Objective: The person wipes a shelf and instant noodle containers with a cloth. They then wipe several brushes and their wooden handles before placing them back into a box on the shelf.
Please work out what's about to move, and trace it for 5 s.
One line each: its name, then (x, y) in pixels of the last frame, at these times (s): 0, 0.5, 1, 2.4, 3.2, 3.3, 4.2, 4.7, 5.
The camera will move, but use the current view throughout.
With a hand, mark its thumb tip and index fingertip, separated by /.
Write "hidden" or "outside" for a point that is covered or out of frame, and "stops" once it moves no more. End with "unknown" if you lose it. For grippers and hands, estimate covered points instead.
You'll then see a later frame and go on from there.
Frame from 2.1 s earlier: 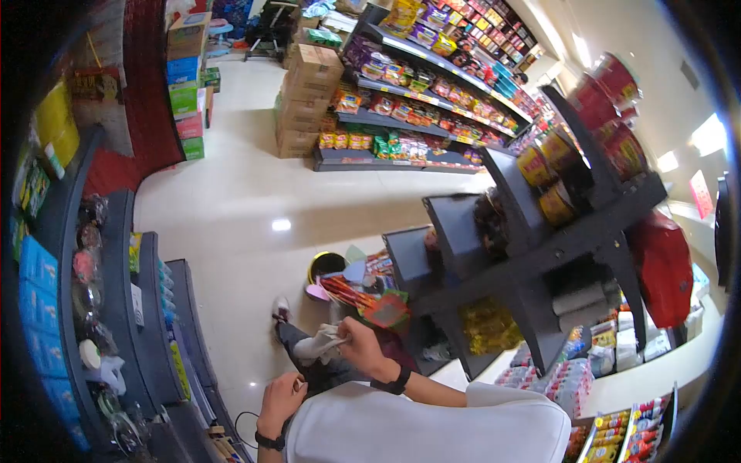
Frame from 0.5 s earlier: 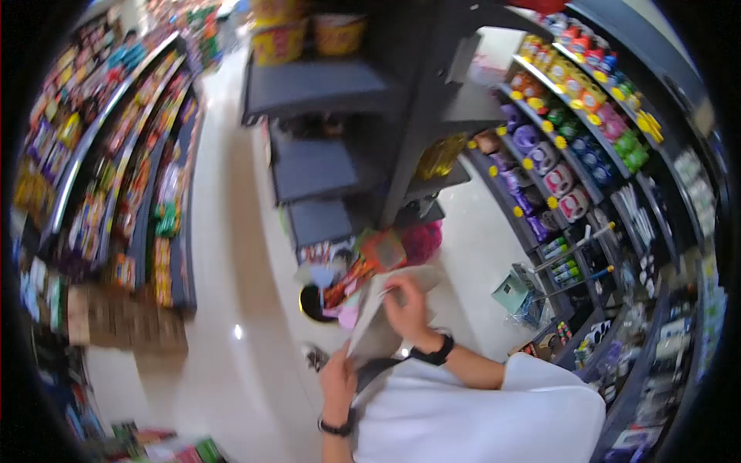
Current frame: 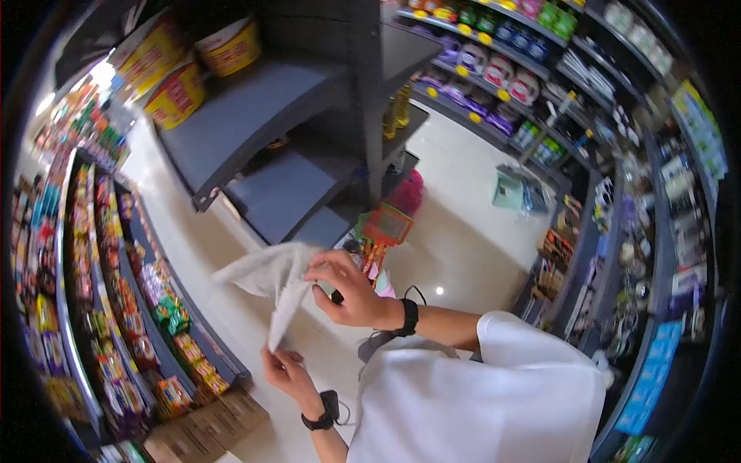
light gray cleaning cloth: (278, 275) (291, 174) (227, 159) (171, 225) (155, 167) (146, 163) (163, 167) (138, 135) (139, 119)
left hand: (277, 347)/(275, 339) (153, 214)/(147, 187) (168, 186)/(190, 167) (170, 183)/(174, 173) (151, 190)/(142, 174) (141, 182)/(132, 166) (151, 201)/(152, 183) (136, 145)/(140, 133) (136, 135)/(142, 125)
right hand: (318, 291)/(308, 278) (224, 197)/(228, 162) (217, 161)/(218, 150) (179, 225)/(180, 212) (153, 189)/(151, 182) (145, 182)/(145, 175) (157, 193)/(159, 179) (133, 139)/(134, 123) (133, 132)/(133, 115)

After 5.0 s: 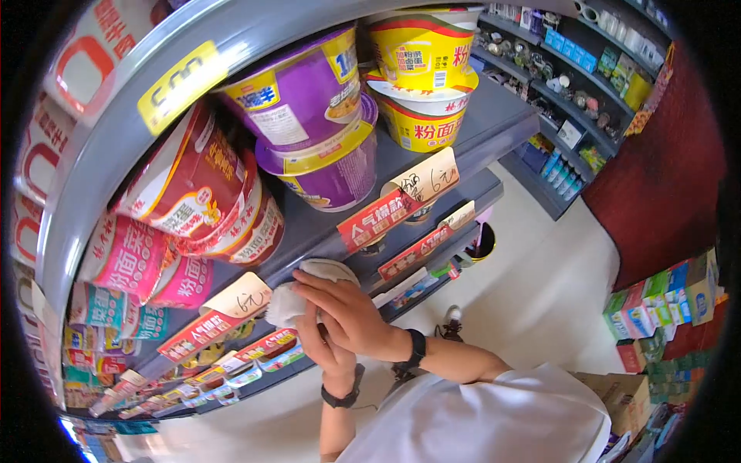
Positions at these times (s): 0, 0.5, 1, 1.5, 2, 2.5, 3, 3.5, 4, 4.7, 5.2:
light gray cleaning cloth: (303, 289) (433, 207) (476, 182) (332, 273) (208, 344) (170, 366) (149, 399) (123, 416) (104, 414) stops
left hand: (328, 316)/(313, 296) (445, 237)/(435, 218) (482, 215)/(481, 198) (344, 305)/(343, 289) (223, 364)/(220, 358) (182, 385)/(176, 375) (169, 418)/(153, 407) (146, 435)/(120, 419) (109, 414)/(92, 408) (100, 413)/(90, 409) (99, 410)/(91, 407)
right hand: (326, 310)/(300, 285) (448, 216)/(447, 172) (482, 188)/(481, 150) (338, 286)/(337, 247) (220, 355)/(209, 336) (183, 377)/(166, 359) (160, 405)/(145, 392) (132, 420)/(119, 407) (114, 421)/(99, 410) (105, 417)/(90, 409) (104, 413)/(93, 403)

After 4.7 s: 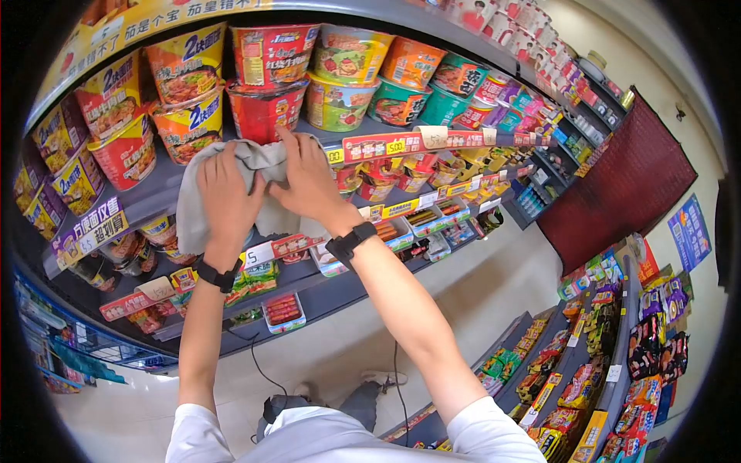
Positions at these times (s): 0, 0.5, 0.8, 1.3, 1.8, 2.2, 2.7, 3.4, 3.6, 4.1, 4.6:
light gray cleaning cloth: (257, 179) (282, 169) (273, 174) (266, 180) (284, 169) (318, 175) (419, 150) (481, 159) (493, 174) (530, 200) (552, 203)
left hand: (256, 173)/(235, 141) (268, 162)/(250, 139) (267, 168)/(251, 141) (268, 174)/(254, 146) (281, 166)/(263, 142) (308, 161)/(283, 141) (422, 153)/(406, 131) (487, 168)/(479, 153) (495, 181)/(493, 171) (528, 198)/(531, 193) (553, 198)/(553, 195)
right hand: (275, 184)/(285, 128) (297, 170)/(322, 124) (292, 160)/(319, 126) (286, 169)/(308, 138) (297, 176)/(312, 141) (321, 177)/(336, 140) (420, 157)/(427, 135) (482, 171)/(479, 162) (500, 192)/(498, 187) (527, 208)/(525, 208) (552, 213)/(551, 215)

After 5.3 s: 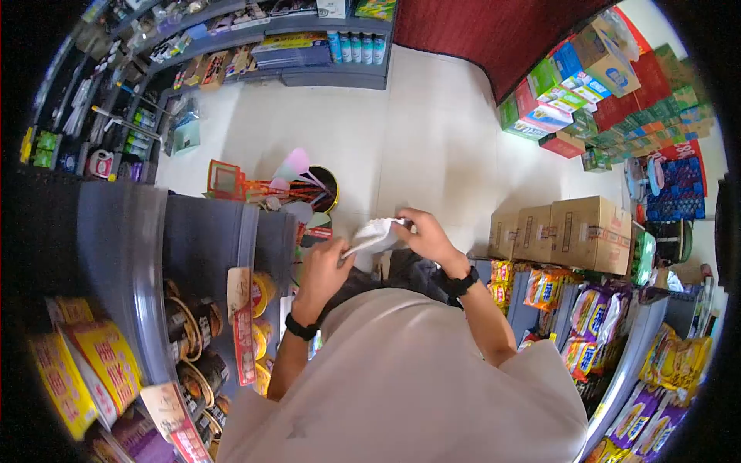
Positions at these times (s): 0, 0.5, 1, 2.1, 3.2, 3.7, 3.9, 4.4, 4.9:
light gray cleaning cloth: (374, 237) (385, 136) (391, 38) outside outside outside outside outside outside
left hand: (354, 255)/(344, 251) (385, 128)/(379, 127) (375, 36)/(367, 39) outside outside outside outside outside outside
right hand: (395, 228)/(396, 224) (378, 127)/(372, 122) (405, 38)/(406, 41) outside outside outside outside outside outside

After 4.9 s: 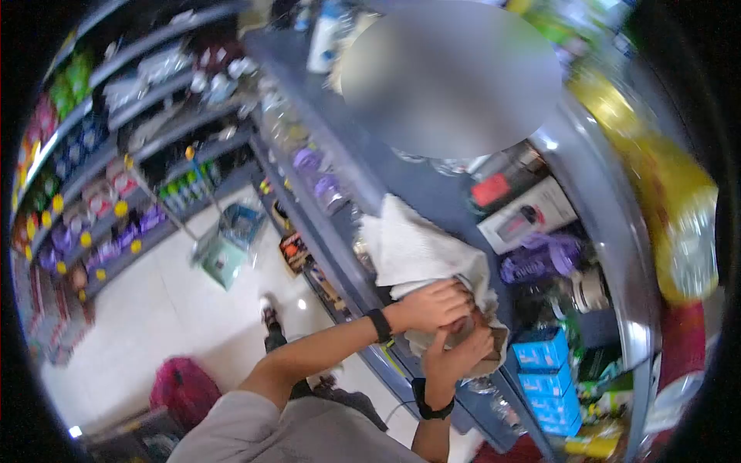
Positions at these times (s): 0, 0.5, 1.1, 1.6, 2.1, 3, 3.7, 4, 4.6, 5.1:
light gray cleaning cloth: (434, 266) (368, 193) (327, 144) (343, 191) (291, 276) (273, 289) (302, 285) (300, 296) (299, 310) (300, 310)
wooden brush with black bristles: hidden hidden hidden hidden hidden (296, 253) (310, 253) (316, 257) (315, 288) (294, 300)
left hand: (454, 318)/(466, 303) (395, 234)/(403, 220) (351, 166)/(355, 154) (368, 239)/(370, 224) (300, 267)/(300, 257) (289, 270)/(291, 265) (303, 263)/(306, 255) (312, 262)/(315, 254) (317, 283)/(317, 293) (291, 293)/(297, 303)
right hand: (438, 323)/(471, 311) (377, 227)/(418, 224) (331, 173)/(359, 151) (351, 249)/(374, 224) (307, 285)/(319, 270) (273, 287)/(274, 278) (285, 292)/(288, 287) (285, 299)/(288, 293) (310, 310)/(312, 309) (304, 303)/(308, 300)

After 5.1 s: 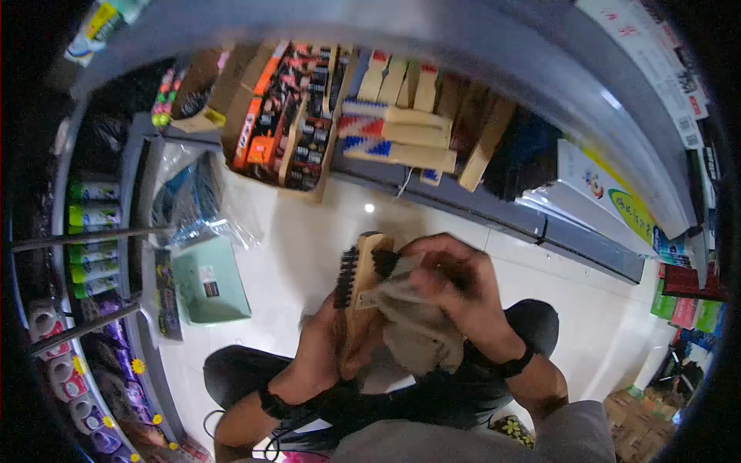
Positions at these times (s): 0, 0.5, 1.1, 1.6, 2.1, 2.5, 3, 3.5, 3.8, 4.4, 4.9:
light gray cleaning cloth: (415, 324) (437, 317) (435, 285) (457, 274) (434, 263) (435, 241) (434, 243) (435, 241) (455, 271) (443, 272) (436, 216)
wooden brush with black bristles: (362, 295) (406, 251) (422, 222) (413, 259) (415, 249) (405, 247) (402, 255) (390, 220) (430, 254) (431, 239) (294, 165)
left hand: (331, 273)/(379, 286) (382, 240)/(441, 252) (363, 199)/(447, 262) (400, 243)/(417, 263) (411, 270)/(408, 262) (405, 262)/(401, 260) (400, 290)/(407, 268) (402, 260)/(400, 239) (429, 277)/(427, 260) (417, 270)/(417, 251) (315, 201)/(302, 174)
right hand: (410, 285)/(411, 255) (456, 284)/(464, 261) (451, 239)/(455, 218) (476, 223)/(479, 211) (422, 267)/(425, 244) (436, 224)/(442, 213) (430, 222)/(440, 212) (434, 225)/(439, 207) (447, 208)/(451, 197) (447, 217)/(442, 203) (449, 183)/(460, 167)

